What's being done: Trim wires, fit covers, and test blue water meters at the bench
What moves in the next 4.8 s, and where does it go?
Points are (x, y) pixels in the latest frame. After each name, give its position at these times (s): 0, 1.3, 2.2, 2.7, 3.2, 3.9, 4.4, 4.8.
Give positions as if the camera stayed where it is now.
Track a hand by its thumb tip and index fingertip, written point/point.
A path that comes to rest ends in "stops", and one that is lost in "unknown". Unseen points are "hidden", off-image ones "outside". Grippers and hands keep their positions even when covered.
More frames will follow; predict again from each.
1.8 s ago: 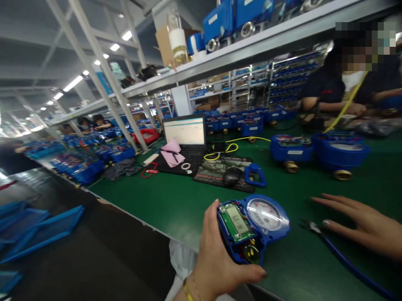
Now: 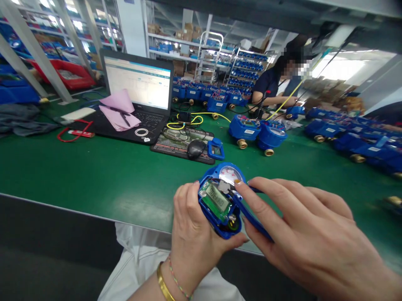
blue water meter with exposed LCD board: (222, 197) (218, 193) (218, 193) (220, 196) (221, 196) (236, 196) (225, 190) (237, 193)
blue-handled wire cutters: (246, 205) (233, 185) (240, 192) (267, 197) (353, 289) (344, 299) (256, 225) (268, 223)
left hand: (249, 228)/(199, 184) (237, 229)/(195, 180) (235, 227)/(194, 180) (230, 231)/(196, 179) (220, 232)/(198, 171) (252, 272)/(229, 215) (216, 208)/(203, 171) (236, 211)/(213, 183)
right hand: (256, 214)/(240, 191) (248, 201)/(231, 180) (242, 197)/(232, 178) (278, 211)/(253, 191) outside/(329, 272) outside/(324, 279) (260, 241)/(244, 212) (264, 229)/(266, 200)

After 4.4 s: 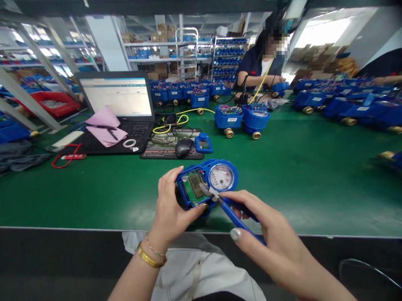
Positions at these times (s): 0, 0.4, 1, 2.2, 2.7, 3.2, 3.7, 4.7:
blue water meter with exposed LCD board: (206, 183) (216, 183) stops
blue-handled wire cutters: (231, 209) (242, 206) (238, 205) (239, 203) (250, 188) (246, 205) (238, 203) (244, 198)
left hand: (202, 201)/(184, 170) (220, 200)/(193, 179) (222, 201)/(193, 180) (219, 201)/(194, 180) (218, 202)/(196, 180) (232, 204)/(200, 182) (225, 202)/(201, 183) (225, 204)/(202, 182)
right hand: (236, 223)/(222, 200) (242, 211)/(240, 185) (238, 206)/(235, 183) (240, 208)/(234, 186) (251, 197)/(238, 181) (248, 211)/(241, 186) (260, 221)/(242, 196) (252, 208)/(240, 184)

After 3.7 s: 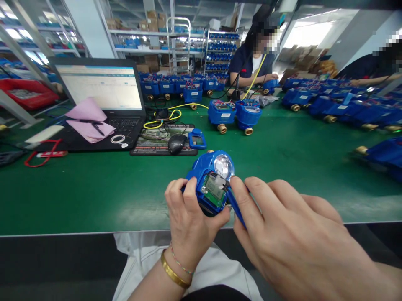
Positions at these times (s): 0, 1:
right hand: (255, 216)/(236, 192) (246, 203)/(234, 180)

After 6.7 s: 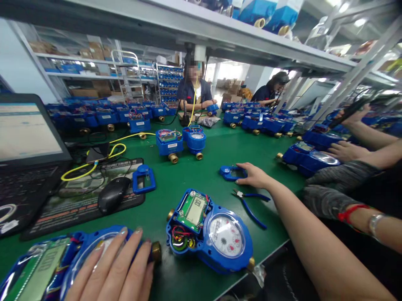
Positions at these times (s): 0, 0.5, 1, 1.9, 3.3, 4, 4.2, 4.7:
blue-handled wire cutters: (251, 203) (251, 203) (253, 195) (240, 197) (241, 193) (237, 196) (257, 190) hidden
right hand: (235, 175)/(234, 167) (246, 213)/(245, 189) (253, 197)/(245, 198) (240, 195)/(230, 188) (241, 190)/(234, 186) (238, 193)/(230, 187) (256, 195)/(247, 183) (233, 189)/(228, 193)

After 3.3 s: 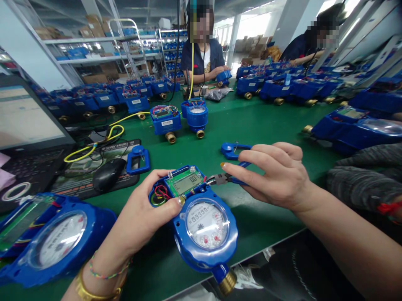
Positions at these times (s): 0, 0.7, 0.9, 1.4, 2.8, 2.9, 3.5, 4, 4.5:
blue-handled wire cutters: (234, 177) (231, 180) (259, 173) hidden (245, 170) stops
blue water meter with exposed LCD board: (196, 213) (196, 214) (195, 215) (191, 220) (190, 228) (190, 226) (186, 228) (182, 231) (186, 232)
blue meter cover with clear window: (235, 151) (235, 151) (235, 151) (235, 151) (235, 151) (235, 151) (217, 143) (163, 190) (165, 192)
left hand: (186, 196)/(176, 176) (186, 196)/(176, 177) (184, 196)/(176, 177) (177, 208)/(172, 181) (168, 221)/(163, 191) (170, 218)/(166, 187) (171, 211)/(166, 179) (169, 221)/(166, 177) (169, 218)/(163, 176)
right hand: (236, 173)/(226, 168) (234, 176)/(223, 169) (259, 178)/(246, 164) (223, 172)/(216, 177) (246, 171)/(247, 169) (242, 151)/(242, 147) (220, 146)/(221, 132) (187, 216)/(183, 158) (181, 222)/(179, 162)

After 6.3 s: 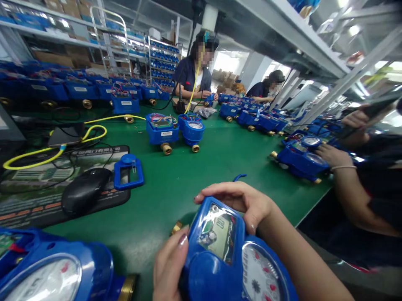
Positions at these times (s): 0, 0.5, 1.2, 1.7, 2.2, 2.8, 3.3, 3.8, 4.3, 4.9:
blue water meter with exposed LCD board: hidden hidden (223, 253) (212, 240) (208, 238) stops
blue meter cover with clear window: (215, 247) (213, 246) (211, 255) (339, 191) (322, 208) (336, 224) (335, 228) (340, 232) (288, 236) (200, 244)
right hand: (255, 245)/(207, 193) (248, 232)/(202, 198) outside/(224, 195) outside/(282, 182) (366, 236)/(279, 193) (391, 261)/(285, 202) outside/(288, 205) outside/(290, 208) outside/(257, 189) (219, 286)/(203, 185)

